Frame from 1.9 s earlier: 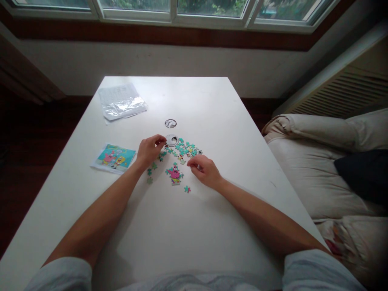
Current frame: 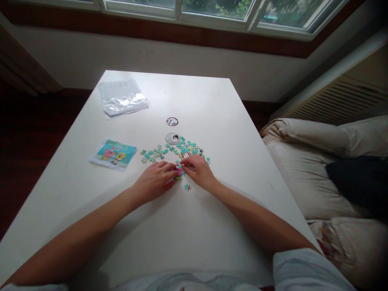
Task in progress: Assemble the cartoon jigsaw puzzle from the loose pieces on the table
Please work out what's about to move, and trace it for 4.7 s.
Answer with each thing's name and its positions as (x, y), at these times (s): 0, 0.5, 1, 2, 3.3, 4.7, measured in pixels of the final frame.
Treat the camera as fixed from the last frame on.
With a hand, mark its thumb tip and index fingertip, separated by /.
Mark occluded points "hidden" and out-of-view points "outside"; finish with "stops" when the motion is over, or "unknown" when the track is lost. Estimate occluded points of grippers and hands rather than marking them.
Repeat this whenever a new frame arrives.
teal and pink puzzle piece: (187, 188) (187, 188) (187, 188) (187, 188) (189, 169) (186, 173)
left hand: (174, 181)/(180, 175) (175, 180)/(181, 173) (176, 179)/(183, 172) (177, 178)/(183, 171) (172, 166)/(174, 165) (167, 161)/(169, 163)
right hand: (183, 167)/(181, 165) (182, 167)/(180, 164) (189, 167)/(184, 168) (190, 167)/(184, 168) (189, 171)/(189, 169) (190, 175)/(188, 176)

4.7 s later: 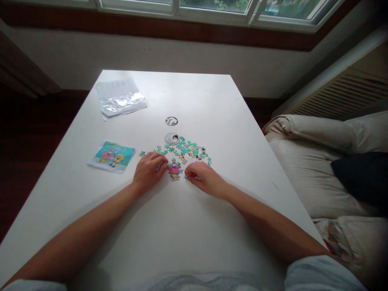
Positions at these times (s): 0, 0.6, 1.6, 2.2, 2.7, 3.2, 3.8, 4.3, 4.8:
left hand: (166, 162)/(168, 164) (178, 176)/(180, 173) (163, 159)/(166, 156) (164, 160)/(168, 161) (166, 159)/(171, 160) (165, 159)/(171, 156) (176, 176)/(177, 176) (173, 168)/(173, 168) (169, 162)/(170, 162)
right hand: (190, 177)/(188, 178) (183, 176)/(184, 173) (185, 176)/(182, 175) (184, 177)/(181, 176) (181, 180)/(178, 179) (185, 174)/(183, 175) (182, 176)/(182, 177) (184, 172)/(182, 174) (181, 179)/(178, 178)

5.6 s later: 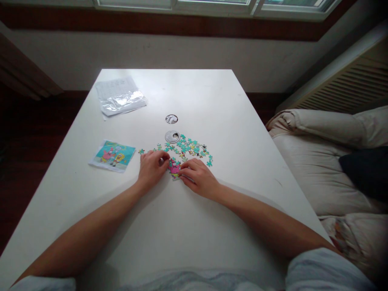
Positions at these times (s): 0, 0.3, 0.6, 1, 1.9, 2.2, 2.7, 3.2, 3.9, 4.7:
left hand: (168, 160)/(169, 160) (169, 161)/(169, 161) (169, 161)/(170, 161) (166, 161)/(169, 158) (170, 168)/(175, 164) (169, 169)/(175, 164) (170, 165)/(175, 160) (169, 165)/(176, 161) (161, 160)/(165, 158) (146, 154)/(149, 151)
right hand: (181, 177)/(179, 176) (181, 178)/(178, 176) (181, 178)/(178, 176) (182, 178)/(178, 176) (181, 179)/(177, 176) (181, 179)/(177, 176) (186, 169)/(183, 163) (187, 167)/(186, 167) (190, 148)/(189, 147) (187, 144)/(186, 142)

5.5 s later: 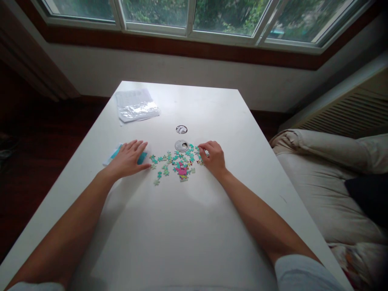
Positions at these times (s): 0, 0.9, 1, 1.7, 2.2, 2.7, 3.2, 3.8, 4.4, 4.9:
turquoise puzzle piece: (153, 158) (153, 158) (153, 158) (154, 156) (155, 156) (171, 161) (176, 164) (184, 158) (186, 164) (185, 166)
left hand: (151, 163)/(147, 143) (155, 162)/(156, 148) (152, 155)/(153, 151) (153, 157)/(155, 155) (154, 156)/(154, 156) (172, 161)/(170, 161) (175, 165)/(174, 161) (177, 172)/(178, 167) (179, 184)/(183, 181) (179, 182)/(182, 181)
right hand: (200, 148)/(198, 149) (202, 148)/(199, 150) (202, 148)/(198, 150) (200, 149)/(197, 151) (210, 143)/(206, 143) (190, 158)/(188, 160) (180, 166)/(180, 168) (186, 159)/(186, 159) (189, 166)/(186, 167) (188, 167)/(186, 169)

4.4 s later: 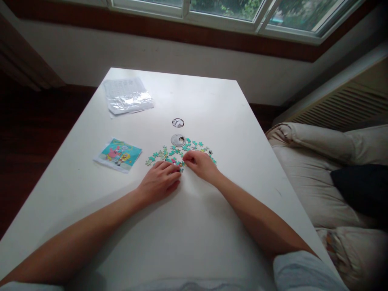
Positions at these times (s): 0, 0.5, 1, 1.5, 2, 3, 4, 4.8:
left hand: (177, 181)/(180, 178) (177, 180)/(180, 178) (176, 179)/(181, 178) (178, 179)/(181, 179) (180, 184)/(187, 180) (187, 198)/(190, 174) (182, 194)/(186, 181) (180, 192)/(185, 182)
right hand: (187, 162)/(184, 163) (185, 163)/(183, 165) (183, 165)/(183, 165) (183, 167)/(184, 167) (208, 143)/(205, 144) (211, 155)/(210, 152) (166, 148)/(164, 145) (171, 147)/(166, 146)

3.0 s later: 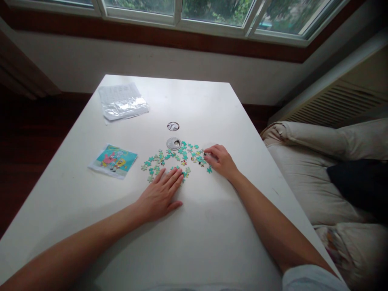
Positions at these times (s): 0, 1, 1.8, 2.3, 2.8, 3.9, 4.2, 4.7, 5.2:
pale green puzzle piece: hidden (161, 149) (163, 150) (175, 160) (183, 157) (205, 147) (197, 170) (196, 173) (196, 173)
assembled puzzle section with pink character: (181, 175) (172, 174) stops
left hand: (183, 202)/(185, 178) (177, 198)/(181, 185) (176, 196)/(180, 185) (177, 196)/(181, 185) (177, 195)/(181, 186) (177, 197)/(180, 190) (177, 198)/(181, 189) (178, 211)/(183, 191) (177, 213)/(183, 192)
right hand: (206, 157)/(204, 154) (161, 152)/(159, 149) (166, 151)/(161, 151) (178, 161)/(171, 161) (183, 159)/(183, 155) (205, 146)/(209, 144) (199, 169)/(199, 170) (190, 153)/(189, 150) (190, 152)/(188, 151)

